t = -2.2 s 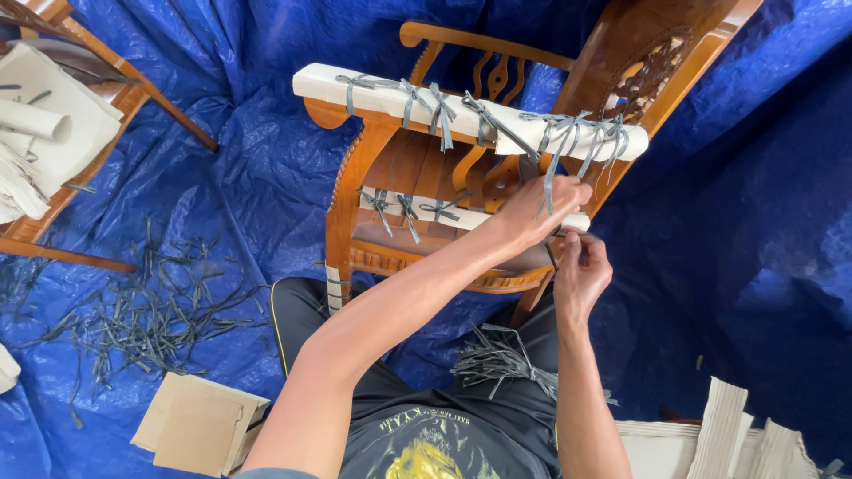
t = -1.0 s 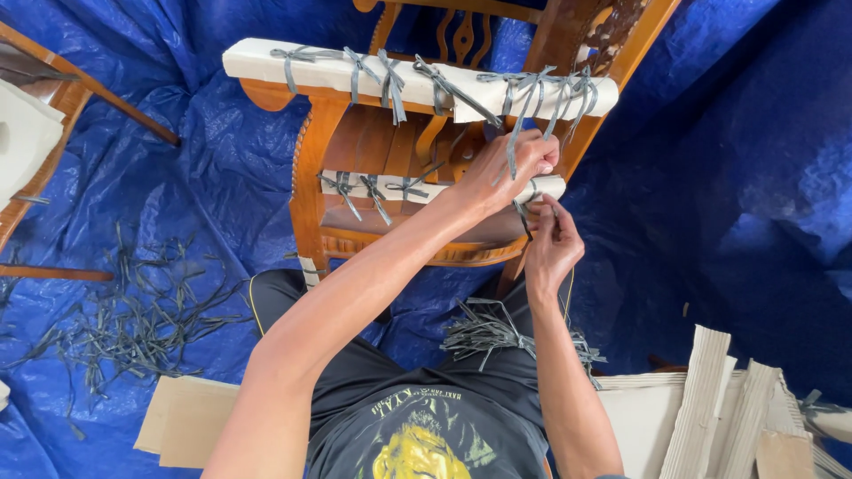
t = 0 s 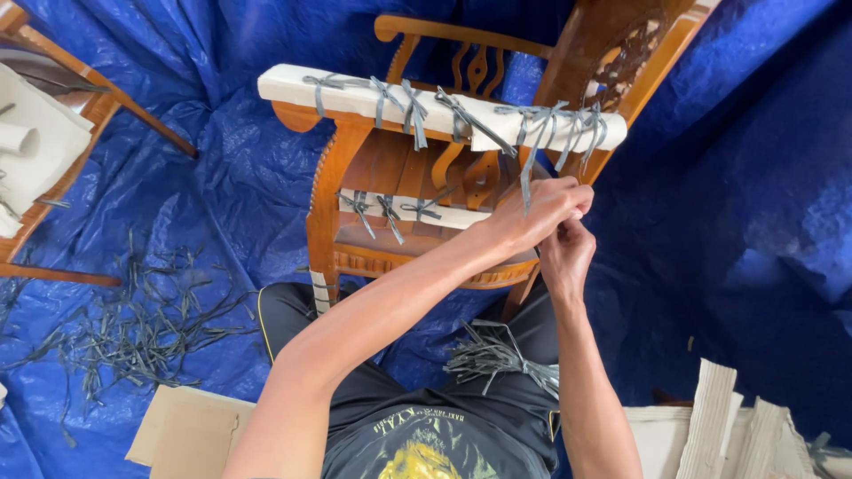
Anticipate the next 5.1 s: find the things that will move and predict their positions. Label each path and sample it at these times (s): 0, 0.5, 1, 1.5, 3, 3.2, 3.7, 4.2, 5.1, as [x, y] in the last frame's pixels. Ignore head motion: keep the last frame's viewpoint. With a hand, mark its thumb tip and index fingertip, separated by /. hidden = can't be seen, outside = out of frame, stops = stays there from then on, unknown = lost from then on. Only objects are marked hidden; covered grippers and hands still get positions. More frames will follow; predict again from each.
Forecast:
grey plastic tie strip: [555, 229] [554, 225] [555, 230] [547, 228] [537, 228] [537, 237] [552, 211] [533, 210] [542, 159]
left hand: [575, 213]/[569, 212] [563, 216]/[559, 206] [562, 221]/[554, 217] [553, 212]/[545, 213] [550, 179]/[553, 173] [551, 187]/[555, 184] [552, 218]/[535, 214] [535, 234]/[526, 237] [424, 340]/[424, 339]
right hand: [548, 216]/[544, 226] [556, 221]/[548, 231] [564, 220]/[553, 231] [559, 221]/[549, 227] [542, 236]/[546, 245] [562, 239]/[548, 245] [550, 208]/[555, 202] [543, 209]/[552, 205] [569, 178]/[572, 177]

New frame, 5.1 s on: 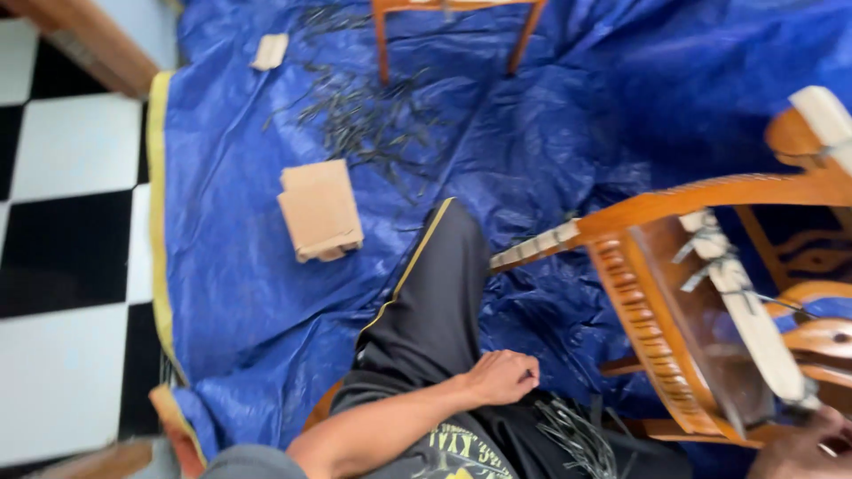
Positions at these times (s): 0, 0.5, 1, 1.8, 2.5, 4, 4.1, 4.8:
grey plastic tie strip: [807, 397] [845, 391] outside [819, 432] [800, 410] [835, 418] [844, 421] [826, 423]
left hand: [533, 386]/[532, 384] [518, 345]/[519, 344] [536, 371]/[536, 370] outside/[836, 452] [806, 439]/[776, 443] [818, 407]/[828, 403] [834, 425]/[846, 416] [841, 416]/outside

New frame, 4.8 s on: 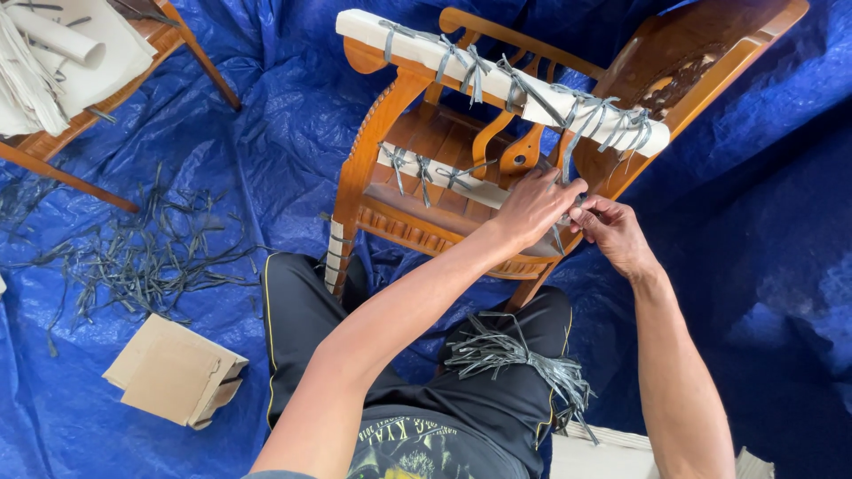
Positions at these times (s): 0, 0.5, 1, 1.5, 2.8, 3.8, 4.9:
grey plastic tie strip: [570, 210] [575, 214] [572, 220] [571, 228] [546, 212] stops
bundle of grey plastic strips: [524, 359] [524, 359] [524, 359] [524, 359] [514, 364] [526, 344] [506, 372]
left hand: [564, 204]/[568, 192] [562, 205]/[577, 180] [561, 207]/[566, 201] [567, 208]/[572, 202] [383, 334]/[383, 321] unknown
right hand: [574, 213]/[570, 216] [574, 221]/[581, 216] [568, 217]/[578, 214] [569, 218]/[578, 221] [503, 378]/[513, 338] [512, 341]/[521, 327] [474, 356]/[480, 338]

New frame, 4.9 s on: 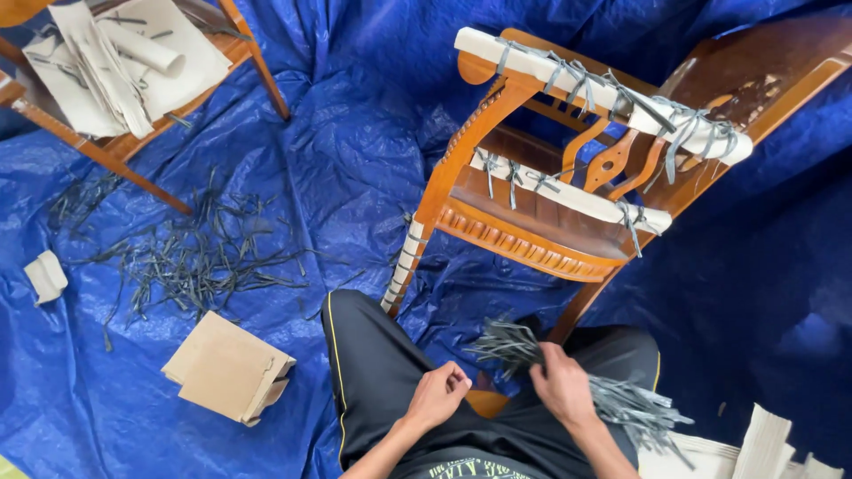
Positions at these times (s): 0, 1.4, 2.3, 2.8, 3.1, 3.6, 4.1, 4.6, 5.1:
bundle of grey plastic strips: [570, 378] [518, 353] [515, 337] stops
left hand: [467, 380]/[460, 381] [432, 324]/[443, 320] [433, 315]/[435, 316] [431, 314]/[433, 316] [435, 316]/[435, 315] stops
right hand: [537, 363]/[542, 345] [490, 351]/[501, 345] [495, 340]/[505, 333] [494, 341]/[504, 333] [494, 342]/[504, 333] [494, 343]/[508, 342] stops

